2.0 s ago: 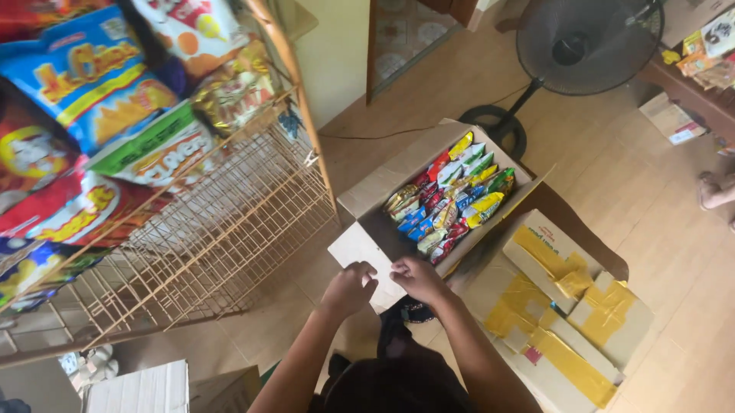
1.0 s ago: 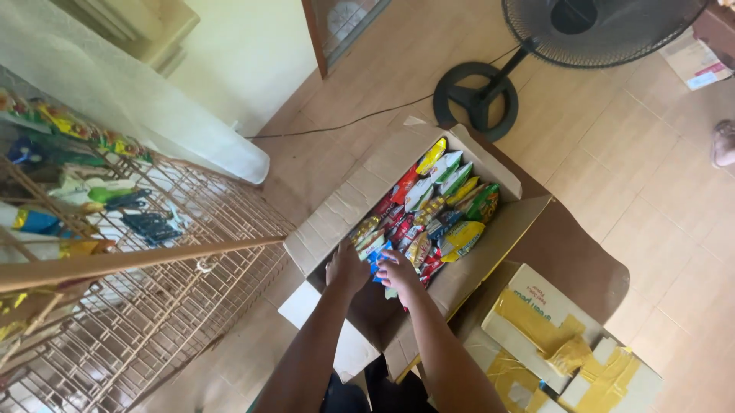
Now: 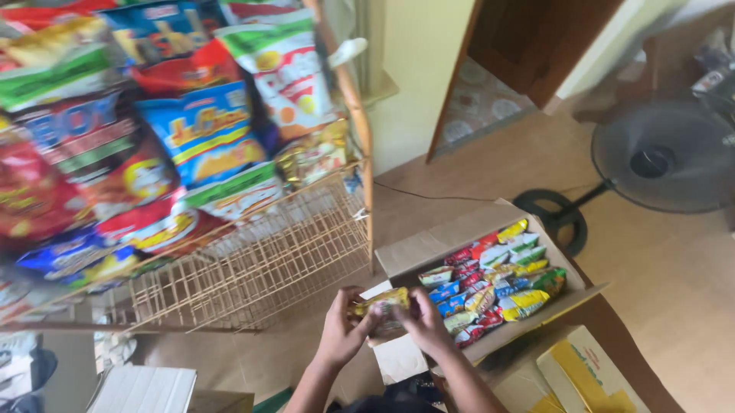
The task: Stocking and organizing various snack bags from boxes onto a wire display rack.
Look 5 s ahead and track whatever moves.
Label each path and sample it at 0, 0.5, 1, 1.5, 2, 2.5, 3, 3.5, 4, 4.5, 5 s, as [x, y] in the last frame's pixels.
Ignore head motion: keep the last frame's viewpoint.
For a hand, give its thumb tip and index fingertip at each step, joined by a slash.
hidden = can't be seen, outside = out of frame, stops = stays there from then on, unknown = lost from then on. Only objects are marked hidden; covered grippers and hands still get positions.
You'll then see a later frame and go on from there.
small gold Crispy Patata bag: [380, 307] [301, 365] [263, 380] [238, 398] [254, 357] [248, 362] [245, 369] [256, 382] [260, 387] [248, 394] outside
left hand: [376, 310]/[363, 293] [249, 388]/[250, 374] outside outside outside outside outside outside outside outside outside
right hand: [395, 309]/[399, 301] [268, 412]/[271, 367] [265, 396]/[260, 381] outside [266, 378]/[260, 392] [261, 402]/outside outside [262, 411]/outside [268, 406]/outside outside outside/[243, 381]

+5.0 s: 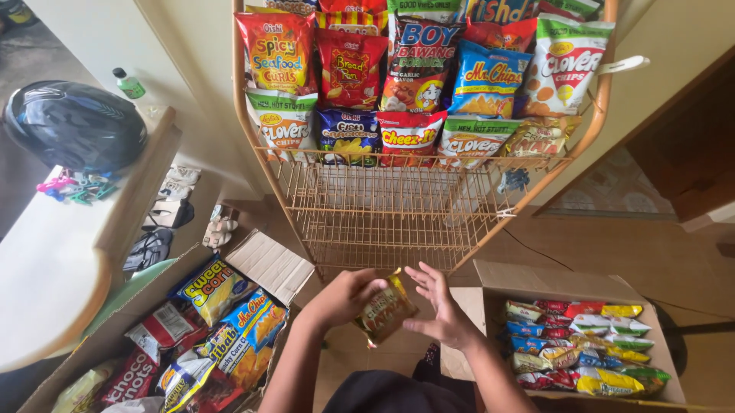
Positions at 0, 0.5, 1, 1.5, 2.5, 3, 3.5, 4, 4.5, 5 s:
small gold Crispy Patata bag: [384, 310] [421, 274] [439, 237] [475, 198] [448, 208] [458, 191] [465, 164] [460, 168] [455, 172] [460, 175]
teal and orange Cheez Chips bag: hidden hidden hidden hidden [428, 179] [428, 179] [429, 182] [434, 164] stops
left hand: [385, 284]/[372, 293] [399, 295]/[389, 265] [419, 258]/[410, 250] [447, 220]/[443, 206] [441, 209]/[435, 202] [438, 214]/[435, 207] [441, 213]/[435, 205] [431, 187]/[429, 167] [430, 189]/[436, 181] [426, 193]/[435, 179]
right hand: [405, 319]/[421, 263] [424, 290]/[437, 259] [445, 259]/[458, 247] [478, 215]/[488, 208] [453, 203]/[468, 188] [468, 186]/[482, 171] [477, 160]/[497, 139] [475, 166]/[481, 140] [461, 172]/[474, 142] [461, 183]/[457, 169]

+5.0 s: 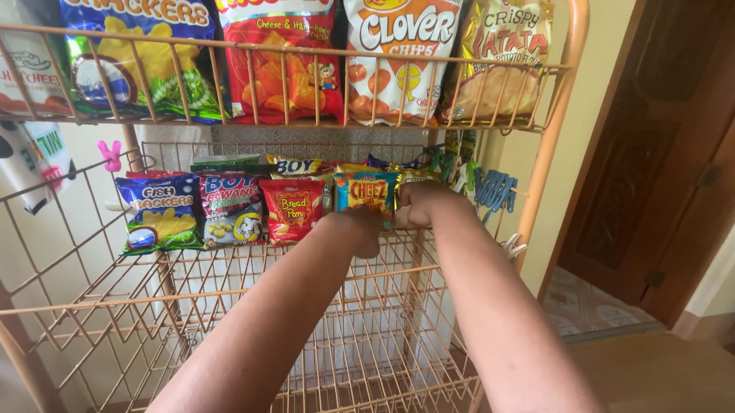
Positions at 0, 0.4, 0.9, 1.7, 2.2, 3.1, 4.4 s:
left hand: [363, 245]/[373, 225] [364, 232]/[374, 205] [368, 231]/[375, 211] [358, 238]/[350, 244] [362, 237]/[351, 242] outside outside
right hand: [419, 222]/[404, 206] [409, 222]/[413, 211] [410, 229]/[408, 212] [405, 231]/[399, 226] [390, 236]/[387, 233] outside outside

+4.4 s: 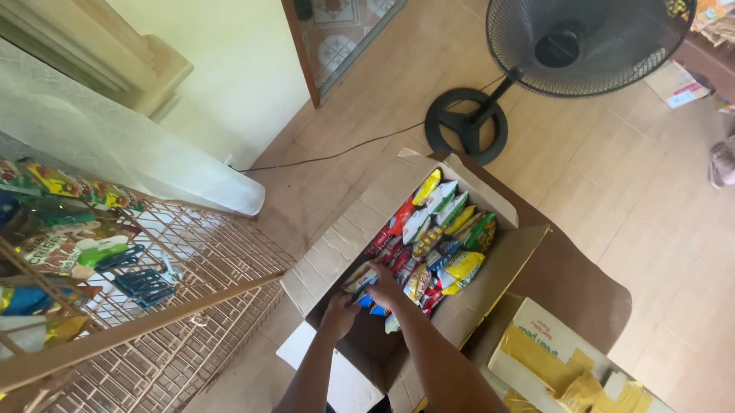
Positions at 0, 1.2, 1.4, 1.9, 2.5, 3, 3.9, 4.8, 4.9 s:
pale yellow Oishi Crackling bag: [361, 279] outside outside outside outside outside outside outside outside
left hand: [359, 306]/[350, 294] outside outside outside outside outside outside outside outside
right hand: [368, 286]/[370, 260] outside outside outside outside outside outside outside outside

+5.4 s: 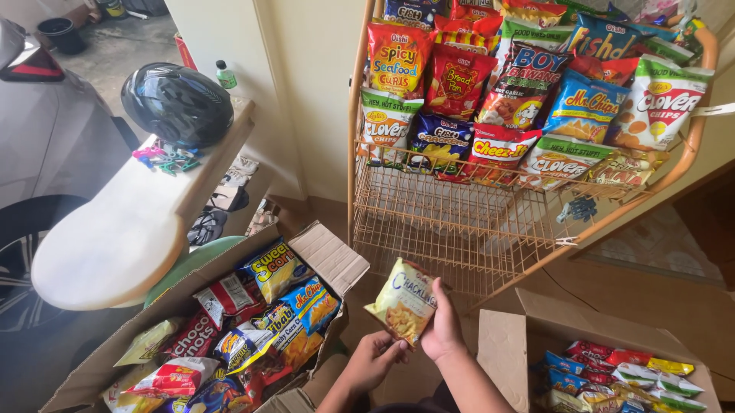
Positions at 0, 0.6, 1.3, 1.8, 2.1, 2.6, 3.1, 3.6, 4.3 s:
pale yellow Oishi Crackling bag: [404, 302] [401, 313] [385, 315] [380, 316] [374, 314] [366, 309] [370, 308] [372, 309] [386, 327]
left hand: [404, 344]/[409, 349] [389, 352]/[394, 350] [353, 325]/[354, 328] [341, 312]/[346, 320] [335, 305]/[342, 309] [326, 295]/[329, 299] [330, 293]/[330, 299] [331, 292]/[331, 300] [364, 326]/[361, 302]
right hand: [436, 279]/[415, 281] [423, 287]/[418, 272] [411, 293]/[404, 283] [416, 288]/[417, 286] [410, 282]/[408, 285] [399, 280]/[402, 288] [398, 277]/[402, 285] [400, 275]/[404, 285] [396, 279]/[395, 295]

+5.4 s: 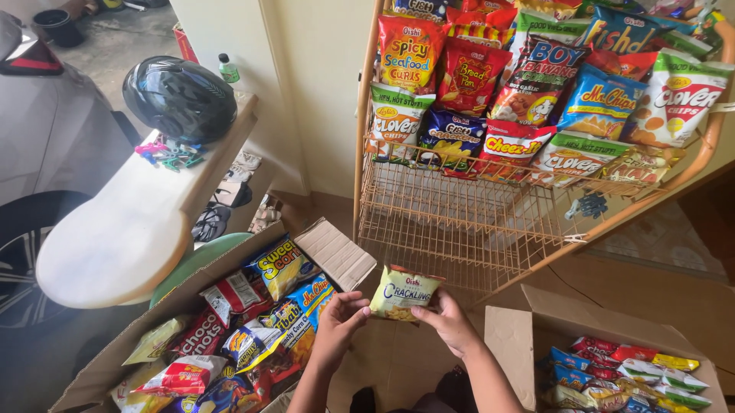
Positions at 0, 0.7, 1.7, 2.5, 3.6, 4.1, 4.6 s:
pale yellow Oishi Crackling bag: [404, 295] [423, 277] [412, 256] [387, 173] [380, 156] [383, 163] [383, 163]
left hand: [365, 310]/[360, 296] [390, 302]/[384, 295] [393, 290]/[383, 268] [387, 205]/[376, 182] [382, 188]/[373, 167] [379, 196]/[379, 170] [404, 316]/[406, 300]
right hand: [414, 309]/[417, 288] [426, 293]/[426, 273] [415, 269]/[418, 251] [394, 186]/[403, 177] [390, 168]/[402, 161] [389, 188]/[388, 180] [403, 318]/[404, 307]

